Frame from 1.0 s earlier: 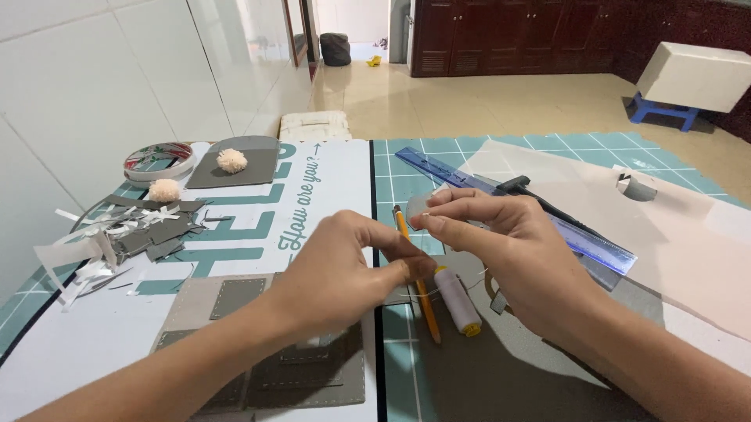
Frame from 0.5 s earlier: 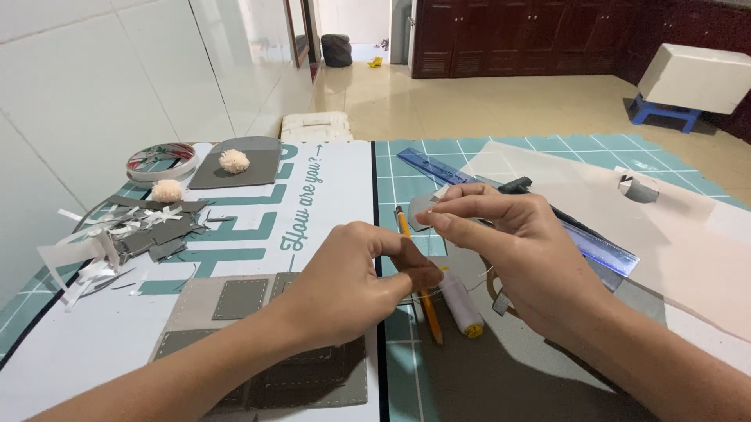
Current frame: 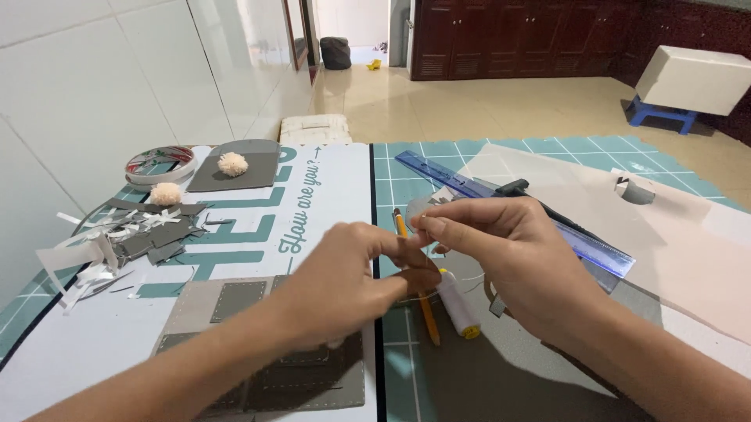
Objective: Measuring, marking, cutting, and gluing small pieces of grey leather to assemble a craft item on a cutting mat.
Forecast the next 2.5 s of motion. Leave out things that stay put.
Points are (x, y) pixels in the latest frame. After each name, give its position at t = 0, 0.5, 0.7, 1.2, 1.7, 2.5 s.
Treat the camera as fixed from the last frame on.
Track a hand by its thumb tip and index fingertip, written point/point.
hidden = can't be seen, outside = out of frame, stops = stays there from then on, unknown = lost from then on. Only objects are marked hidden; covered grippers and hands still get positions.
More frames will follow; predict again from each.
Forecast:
white thread: (441, 291) (425, 301) stops
left hand: (418, 283)/(438, 277) (405, 248)/(415, 244) (405, 258)/(414, 253) (396, 254)/(408, 256) (406, 245)/(409, 243) (403, 251)/(410, 255)
right hand: (425, 222)/(407, 233) (412, 249)/(403, 274) (409, 256)/(405, 292) (407, 258)/(397, 288) (413, 252)/(400, 279) (409, 257)/(399, 286)

